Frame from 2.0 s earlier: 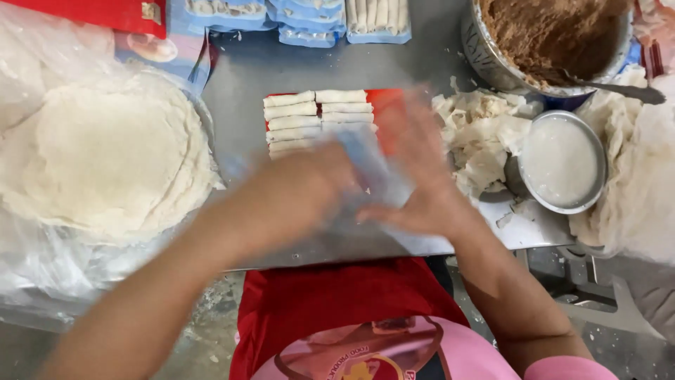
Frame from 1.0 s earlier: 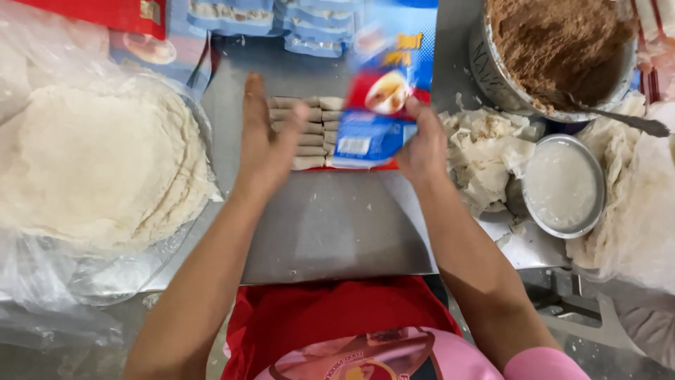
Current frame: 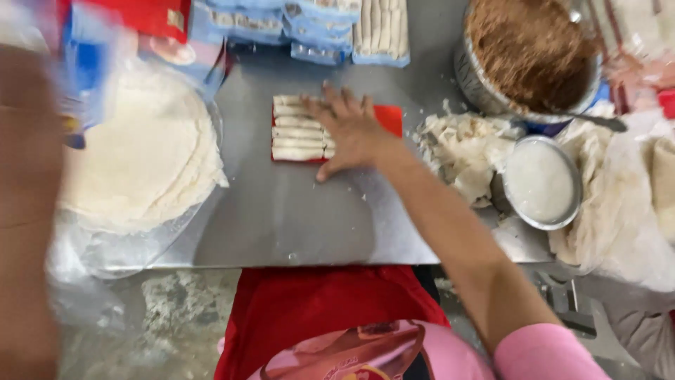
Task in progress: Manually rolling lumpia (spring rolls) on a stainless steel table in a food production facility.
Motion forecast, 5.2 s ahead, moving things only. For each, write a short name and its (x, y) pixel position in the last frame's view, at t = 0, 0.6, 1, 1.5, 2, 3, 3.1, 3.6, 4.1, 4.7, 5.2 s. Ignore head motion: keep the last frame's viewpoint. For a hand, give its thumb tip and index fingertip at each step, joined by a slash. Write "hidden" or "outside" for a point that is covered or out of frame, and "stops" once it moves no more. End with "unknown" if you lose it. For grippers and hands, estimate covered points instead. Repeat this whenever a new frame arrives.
blue printed plastic pouch: (86, 74) (238, 114) (245, 115) (287, 134) (270, 151) (266, 208) (268, 209) (270, 219) (328, 204) (416, 254) (388, 197)
red plastic tray: (337, 132) (388, 190) (390, 205) (349, 224) (374, 223) (368, 211) (360, 213) (337, 223) (365, 210) (439, 270) (401, 164)
batch of rolled lumpia: (314, 127) (371, 180) (375, 198) (325, 218) (351, 199) (353, 209) (359, 211) (331, 220) (349, 206) (439, 262) (394, 197)
left hand: (154, 132)/(150, 118) (279, 166)/(280, 161) (289, 168)/(274, 162) (280, 191)/(283, 169) (325, 210)/(318, 176) (342, 258)/(331, 166) (327, 260)/(341, 172) (310, 268)/(320, 180) (371, 254)/(377, 178) (406, 293)/(457, 233) (378, 214)/(367, 147)
right hand: (315, 185)/(306, 98) (368, 220)/(372, 147) (374, 241)/(376, 171) (339, 259)/(324, 189) (354, 243)/(363, 164) (370, 266)/(361, 182) (395, 263)/(384, 185) (356, 246)/(353, 193) (470, 251)/(465, 242) (484, 291)/(480, 284) (477, 148)/(490, 165)

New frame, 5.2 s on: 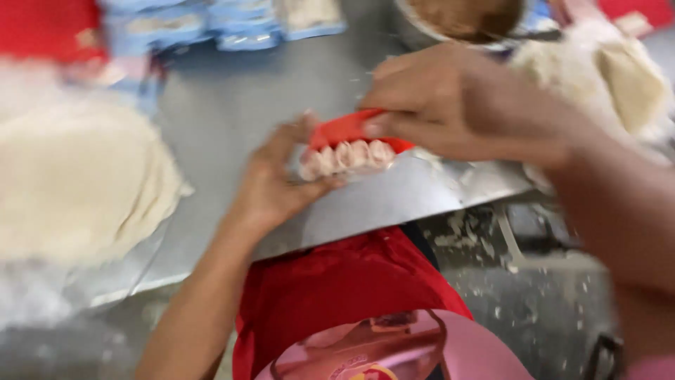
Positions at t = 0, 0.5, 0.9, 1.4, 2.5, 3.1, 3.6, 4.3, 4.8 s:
blue printed plastic pouch: (346, 164) (322, 150) (301, 153) (305, 147) (335, 147) outside outside stops
red plastic tray: (356, 129) (362, 65) (315, 120) (315, 120) (315, 120) (315, 120) (315, 120) (249, 70) (257, 68)
batch of rolled lumpia: (346, 160) (322, 151) (301, 156) (305, 152) (337, 148) outside outside outside outside
thin stack of round wrappers: (74, 179) (74, 179) (74, 179) (74, 179) (74, 179) (74, 179) (74, 179) (85, 174) (88, 168)
left hand: (340, 183)/(312, 119) (312, 156)/(308, 121) (293, 147)/(289, 113) (265, 111)/(282, 116) (324, 161)/(331, 138) (268, 200)/(231, 174) (266, 199)/(227, 173) (144, 185)/(122, 169) (153, 172)/(120, 153)
right hand: (418, 91)/(435, 105) (450, 43)/(458, 33) (326, 159)/(297, 121) (318, 149)/(289, 123) (333, 175)/(288, 76) outside outside/(341, 10) (288, 108)/(270, 93) (313, 174)/(302, 155)

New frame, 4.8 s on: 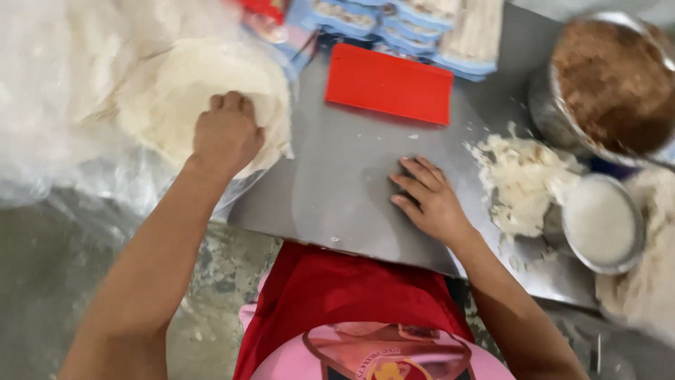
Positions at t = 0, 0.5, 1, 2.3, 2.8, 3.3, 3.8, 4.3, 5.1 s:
thin stack of round wrappers: (209, 103) (300, 136) (394, 170) (287, 97) stops
round lumpia wrapper: hidden hidden (403, 181) (406, 162) (406, 165) (458, 154) (424, 185) (435, 185) (425, 179)
right hand: (394, 199)/(393, 178) (400, 205)/(410, 185) (468, 178)/(422, 157) (470, 208)/(449, 195) (437, 208)/(436, 207) (445, 215)/(449, 216) (417, 225)/(421, 215) (413, 203)/(419, 193) (417, 205)/(412, 199)

